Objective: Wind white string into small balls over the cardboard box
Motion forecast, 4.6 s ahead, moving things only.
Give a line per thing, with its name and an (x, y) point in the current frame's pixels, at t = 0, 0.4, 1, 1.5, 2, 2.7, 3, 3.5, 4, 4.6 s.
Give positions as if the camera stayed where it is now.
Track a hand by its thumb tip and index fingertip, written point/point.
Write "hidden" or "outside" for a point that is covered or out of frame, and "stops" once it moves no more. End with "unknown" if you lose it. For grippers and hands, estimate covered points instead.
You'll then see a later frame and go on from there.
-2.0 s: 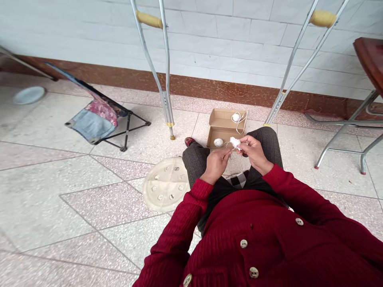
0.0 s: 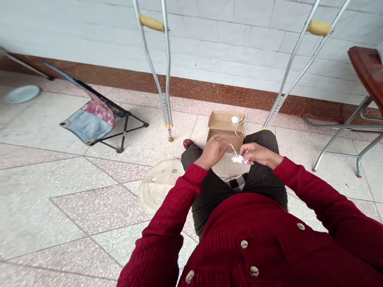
small ball of white string: (238, 159) (242, 124) (237, 137) (233, 128) (233, 135) (232, 150) (242, 144) (235, 121) (236, 114) (237, 102)
left hand: (229, 144)/(232, 147) (237, 149)/(239, 156) (236, 144)/(237, 150) (230, 141)/(234, 146) (226, 141)/(230, 146) (226, 131)/(226, 135) (231, 139)/(231, 144) (240, 130)/(244, 134) (230, 131)/(233, 134) (219, 142)/(222, 141)
right hand: (242, 161)/(242, 157) (245, 127)/(248, 125) (240, 139)/(243, 137) (234, 130)/(234, 127) (236, 137)/(235, 133) (234, 150)/(233, 149) (245, 145)/(240, 143) (238, 122)/(239, 122) (239, 115)/(241, 115) (240, 103)/(243, 102)

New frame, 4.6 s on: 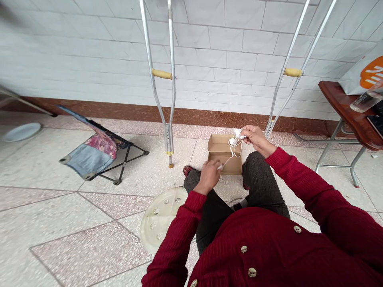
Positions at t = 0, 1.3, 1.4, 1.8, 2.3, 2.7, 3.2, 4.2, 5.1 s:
small ball of white string: (238, 133) (236, 144) (236, 144) (240, 129) (260, 116) (243, 123) (245, 128) (242, 118) (241, 169)
left hand: (225, 168)/(227, 166) (234, 171)/(236, 178) (232, 171)/(235, 179) (231, 168)/(231, 179) (205, 159)/(205, 159) (246, 140)/(246, 135) (241, 163)/(243, 167) (244, 143)/(246, 149) (235, 149)/(230, 155)
right hand: (240, 134)/(243, 133) (238, 148)/(239, 144) (237, 145)/(239, 143) (239, 132)/(243, 129) (258, 115)/(260, 114) (245, 126)/(245, 123) (246, 131)/(247, 128) (245, 122)/(245, 118) (243, 171)/(241, 166)

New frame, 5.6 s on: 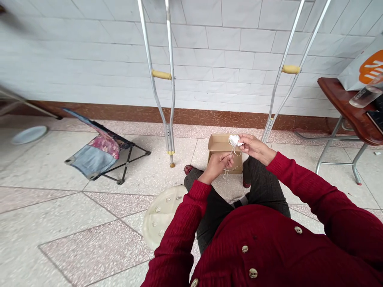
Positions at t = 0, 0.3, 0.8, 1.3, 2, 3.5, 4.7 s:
small ball of white string: (235, 140) (236, 172) (240, 133) (238, 148) (238, 155) (229, 160) (241, 111)
left hand: (234, 156)/(234, 164) (230, 152)/(229, 158) (235, 161)/(236, 169) (236, 152)/(235, 159) (234, 154)/(232, 161) (229, 154)/(229, 161) (230, 149)/(232, 154)
right hand: (237, 141)/(236, 137) (237, 171)/(235, 168) (241, 135)/(243, 134) (238, 150)/(240, 149) (238, 157)/(240, 156) (232, 162)/(229, 156) (241, 112)/(245, 110)

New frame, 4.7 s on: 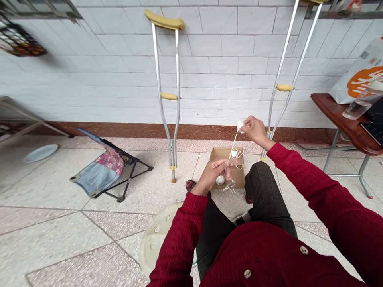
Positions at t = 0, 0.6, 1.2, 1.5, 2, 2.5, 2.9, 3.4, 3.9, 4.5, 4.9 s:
small ball of white string: (241, 126) (241, 120) (242, 124) (231, 129) (236, 128) (240, 117) (236, 123) (233, 122) (239, 120) (249, 111) (238, 121)
left hand: (231, 163)/(233, 167) (220, 145)/(221, 138) (238, 130)/(239, 137) (231, 130)/(234, 131) (236, 162)/(239, 165) (231, 178)/(233, 186) (219, 157)/(217, 150) (238, 147)/(238, 152) (231, 162)/(235, 167) (229, 176)/(232, 184) (226, 145)/(224, 136)
right hand: (241, 127)/(244, 124) (244, 121)/(245, 118) (245, 126)/(245, 122) (233, 134)/(235, 130) (238, 130)/(236, 127) (243, 121)/(241, 118) (240, 126)/(236, 122) (238, 125)/(234, 121) (243, 123)/(240, 120) (252, 114)/(248, 110) (242, 123)/(240, 120)

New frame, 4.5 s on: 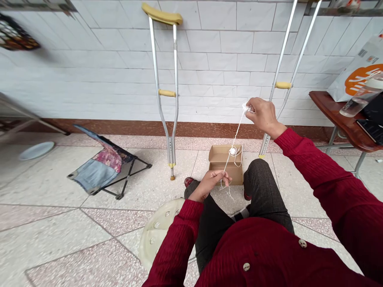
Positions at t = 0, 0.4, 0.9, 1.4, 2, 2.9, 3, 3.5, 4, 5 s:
small ball of white string: (246, 108) (235, 118) (239, 118) (240, 119) (237, 129) (239, 128) (239, 128) (235, 141) (237, 148) (238, 140)
left hand: (226, 173)/(228, 181) (223, 142)/(221, 133) (236, 148)/(238, 151) (228, 167)/(230, 173) (225, 151)/(223, 144) (235, 155)/(238, 159) (235, 154)/(238, 159) (239, 164)/(239, 169) (238, 156)/(235, 163) (239, 165)/(240, 172)
right hand: (248, 111)/(245, 107) (239, 120)/(237, 117) (242, 121)/(240, 117) (245, 120)/(242, 116) (240, 130)/(237, 126) (242, 130)/(239, 125) (242, 130)/(239, 124) (238, 143)/(235, 136) (238, 150)/(239, 146) (239, 141)/(240, 139)

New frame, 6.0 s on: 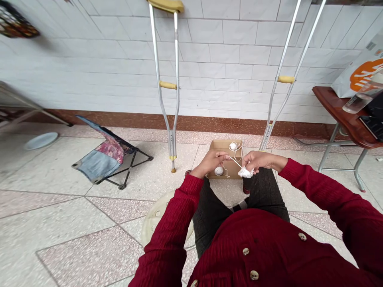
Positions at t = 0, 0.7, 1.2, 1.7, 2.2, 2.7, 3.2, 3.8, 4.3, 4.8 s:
small ball of white string: (245, 172) (238, 148) (242, 128) (240, 163) (233, 146) (236, 165) (237, 155) (241, 139) (237, 175) (234, 150)
left hand: (231, 158)/(232, 160) (232, 156)/(231, 163) (238, 161)/(236, 169) (230, 150)/(230, 157) (232, 163)/(232, 171) (232, 157)/(229, 163) (231, 157)/(231, 164) (236, 163)/(237, 172) (227, 155)/(227, 162) (231, 168)/(231, 177)
right hand: (247, 171)/(244, 170) (239, 149)/(237, 146) (243, 128)/(245, 127) (239, 164)/(238, 160) (233, 149)/(232, 141) (235, 169)/(238, 167) (235, 158)/(237, 154) (240, 142)/(243, 138) (239, 175)/(238, 171) (236, 155)/(235, 148)

